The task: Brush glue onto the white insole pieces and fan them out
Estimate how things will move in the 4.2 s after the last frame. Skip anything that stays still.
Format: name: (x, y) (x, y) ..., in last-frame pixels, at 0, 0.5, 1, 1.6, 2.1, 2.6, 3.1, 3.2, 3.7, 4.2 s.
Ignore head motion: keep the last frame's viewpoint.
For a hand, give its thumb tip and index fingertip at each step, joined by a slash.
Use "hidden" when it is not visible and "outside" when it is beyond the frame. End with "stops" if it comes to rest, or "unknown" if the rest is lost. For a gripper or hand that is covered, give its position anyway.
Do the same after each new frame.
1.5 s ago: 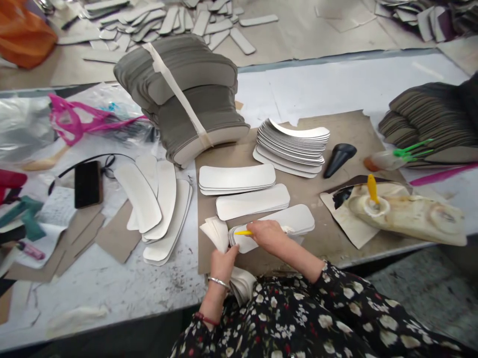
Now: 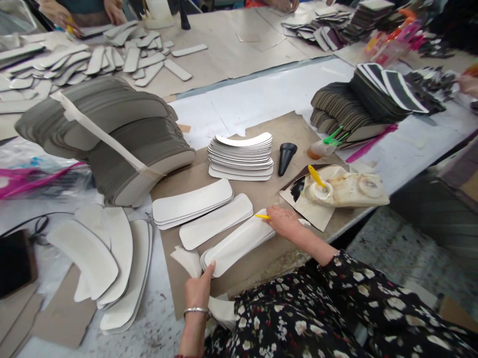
yellow-handled glue brush: (278, 220) (277, 218) (290, 217) (285, 229) (289, 238) (302, 241) (307, 244) (303, 243) (298, 239) (299, 240)
bunch of thin white strips: (197, 278) (197, 275) (199, 275) (188, 288) (176, 308) (191, 312) (195, 304) (193, 307) (189, 304) (192, 299)
white insole piece: (239, 244) (239, 241) (242, 237) (238, 250) (236, 274) (248, 276) (254, 269) stops
left hand: (214, 263)/(210, 282) (215, 261)/(210, 280) (215, 260)/(211, 280) (204, 269)/(202, 273) (194, 291)/(191, 283) (204, 291)/(196, 274) (210, 279)/(202, 272) (212, 283)/(203, 274) (207, 283)/(200, 277) (212, 281)/(203, 274)
right hand: (265, 219)/(269, 216) (265, 217)/(268, 216) (274, 209)/(272, 212) (265, 227)/(275, 232) (270, 237)/(276, 240) (284, 238)/(282, 240) (286, 241)/(289, 244) (285, 240)/(287, 243) (279, 237)/(277, 238) (279, 237)/(280, 240)

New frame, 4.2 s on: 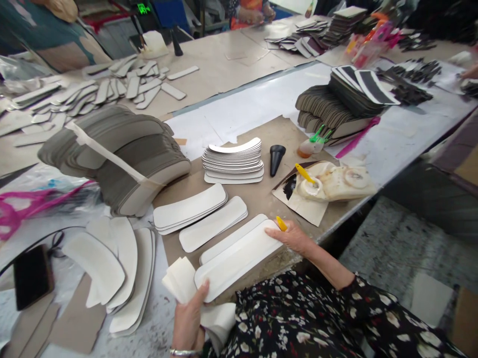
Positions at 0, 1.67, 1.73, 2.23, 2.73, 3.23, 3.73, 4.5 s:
yellow-handled glue brush: (286, 233) (277, 226) (274, 228) (242, 230) (240, 230) (229, 251) (268, 235) (242, 274)
bunch of thin white strips: (190, 296) (187, 295) (186, 300) (146, 322) (171, 299) (190, 281) (188, 283) (190, 285)
white insole piece: (240, 260) (241, 250) (241, 252) (219, 258) (76, 261) stops
left hand: (208, 278)/(201, 274) (205, 275)/(201, 269) (200, 278)/(198, 270) (161, 292)/(161, 284) unknown
right hand: (266, 231)/(270, 235) (259, 223)/(261, 229) (256, 223)/(258, 229) (223, 228)/(228, 234) (231, 219)/(228, 230) (220, 250)/(225, 252) (264, 233)/(261, 233) (236, 272)/(232, 273)

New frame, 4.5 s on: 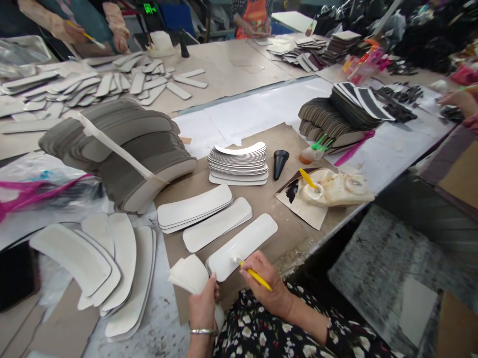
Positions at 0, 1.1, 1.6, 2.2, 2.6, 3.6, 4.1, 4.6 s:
yellow-handled glue brush: (252, 272) (250, 278) (222, 267) (255, 219) (241, 253) (239, 250) (277, 225) (275, 221)
bunch of thin white strips: (196, 284) (195, 290) (184, 305) (192, 321) (198, 291) (198, 278) (201, 278) hidden
thin white strip: hidden hidden hidden (243, 219) (241, 258) (242, 250) hidden hidden
left hand: (216, 273)/(218, 287) (213, 276)/(213, 293) (199, 290)/(205, 289) (209, 297)/(214, 311) (209, 274)/(211, 284) (213, 266)/(213, 275) (216, 266)/(216, 288) unknown
right hand: (245, 271)/(241, 272) (246, 273)/(243, 276) (206, 274)/(213, 279) (236, 212)/(244, 215) (228, 264)/(237, 265) (232, 260)/(235, 256) (265, 227)/(267, 224) (263, 224)/(265, 222)

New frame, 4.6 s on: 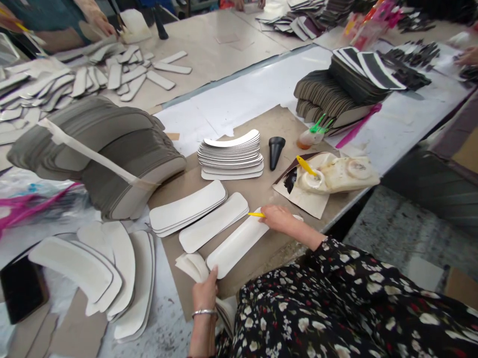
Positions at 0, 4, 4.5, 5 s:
yellow-handled glue brush: (273, 216) (301, 215) (297, 226) (281, 233)
bunch of thin white strips: hidden (198, 302) (212, 289) (192, 308)
white insole piece: (239, 244) (247, 233) (240, 241) (246, 240)
right hand: (261, 220)/(263, 217) (282, 206)/(281, 207) (281, 209)/(281, 213) unknown

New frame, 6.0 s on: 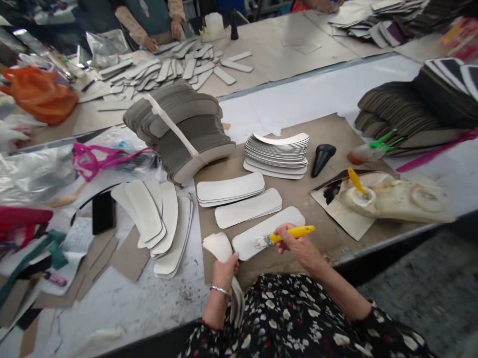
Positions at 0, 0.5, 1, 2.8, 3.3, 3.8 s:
yellow-handled glue brush: (286, 236) (288, 234) (300, 238) (385, 197) (406, 202) (375, 242)
right hand: (280, 229)/(276, 235) (280, 231)/(280, 233) (297, 236)/(289, 234) (375, 197)/(374, 197) (397, 196)/(394, 200) (358, 231)/(357, 232)

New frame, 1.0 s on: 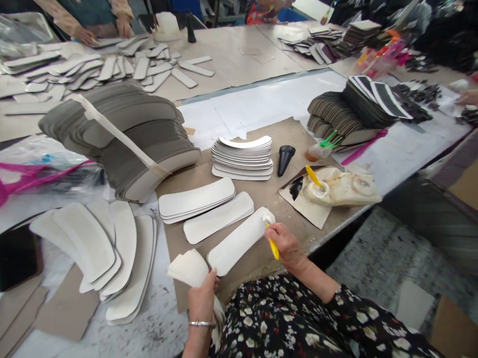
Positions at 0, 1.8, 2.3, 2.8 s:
yellow-handled glue brush: (272, 239) (335, 189) (350, 191) (332, 230)
right hand: (269, 238)/(261, 237) (328, 190)/(327, 190) (343, 187)/(341, 191) (318, 223)/(318, 224)

